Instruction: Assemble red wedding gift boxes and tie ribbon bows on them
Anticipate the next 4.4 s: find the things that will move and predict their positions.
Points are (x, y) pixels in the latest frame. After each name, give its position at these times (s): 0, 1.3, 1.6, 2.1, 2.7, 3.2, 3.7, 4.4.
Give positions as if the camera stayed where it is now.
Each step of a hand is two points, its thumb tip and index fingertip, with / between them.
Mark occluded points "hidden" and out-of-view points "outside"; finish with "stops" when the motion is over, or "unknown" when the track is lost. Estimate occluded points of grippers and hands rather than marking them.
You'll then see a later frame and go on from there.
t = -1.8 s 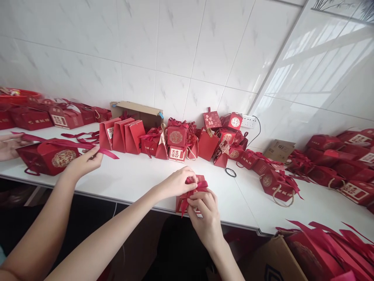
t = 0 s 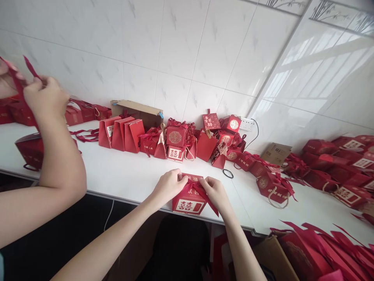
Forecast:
left hand: (186, 176)/(179, 183) (189, 180)/(188, 185) (196, 179)/(193, 183) (197, 187)/(196, 189) (199, 191)/(196, 193) (198, 193)/(196, 192) (191, 177)/(187, 177) (187, 186)/(179, 195)
right hand: (199, 177)/(205, 190) (189, 201)/(185, 194) (194, 202)/(187, 200) (196, 205)/(190, 206) (194, 213)/(188, 215) (208, 206)/(217, 225) (227, 182)/(220, 202) (211, 189)/(214, 202)

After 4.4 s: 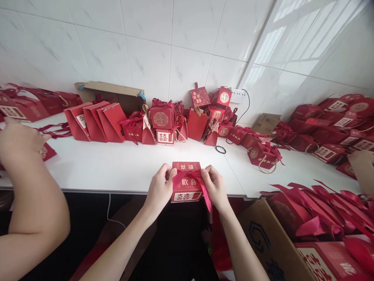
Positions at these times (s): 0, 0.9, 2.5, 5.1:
red gift box with ribbon bow: (186, 182) (189, 183) outside (361, 253)
left hand: (177, 169)/(170, 180) (179, 169)/(174, 179) (225, 259)/(225, 261) unknown
right hand: (203, 168)/(206, 180) (188, 200)/(179, 199) unknown

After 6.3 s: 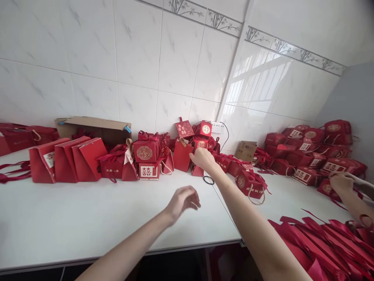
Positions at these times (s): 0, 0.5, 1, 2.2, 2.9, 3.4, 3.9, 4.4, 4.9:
red gift box with cartoon wedding couple: (198, 164) (203, 163) (174, 183) (171, 195) (169, 198) stops
left hand: (194, 191)/(196, 200) (173, 177)/(176, 184) (171, 163)/(170, 164) (169, 166)/(167, 163) (172, 168)/(175, 164) (172, 174)/(176, 162) (172, 175)/(176, 164) (173, 175)/(176, 164) (172, 173)/(172, 158)
right hand: (192, 155)/(193, 156) (217, 156)/(215, 156) (185, 165)/(184, 165) (176, 169)/(176, 171) (175, 175)/(176, 173) (175, 173)/(176, 174) stops

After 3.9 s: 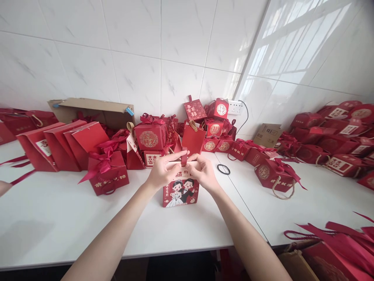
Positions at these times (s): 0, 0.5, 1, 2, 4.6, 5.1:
red gift box with cartoon wedding couple: (181, 188) (181, 189) (182, 188) (195, 158) (185, 150) (184, 153)
left hand: (181, 166)/(186, 152) (182, 166)/(186, 152) (182, 164)/(181, 144) (187, 162)/(181, 154) unknown
right hand: (185, 165)/(187, 166) (186, 165)/(187, 165) (187, 162)/(188, 163) (205, 151)/(200, 152) (192, 152)/(190, 152) (192, 154)/(190, 153)

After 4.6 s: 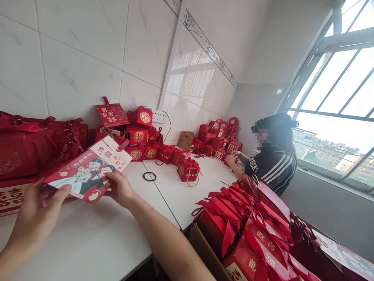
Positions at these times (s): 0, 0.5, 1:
red gift box with cartoon wedding couple: (91, 173) (90, 177) (99, 175)

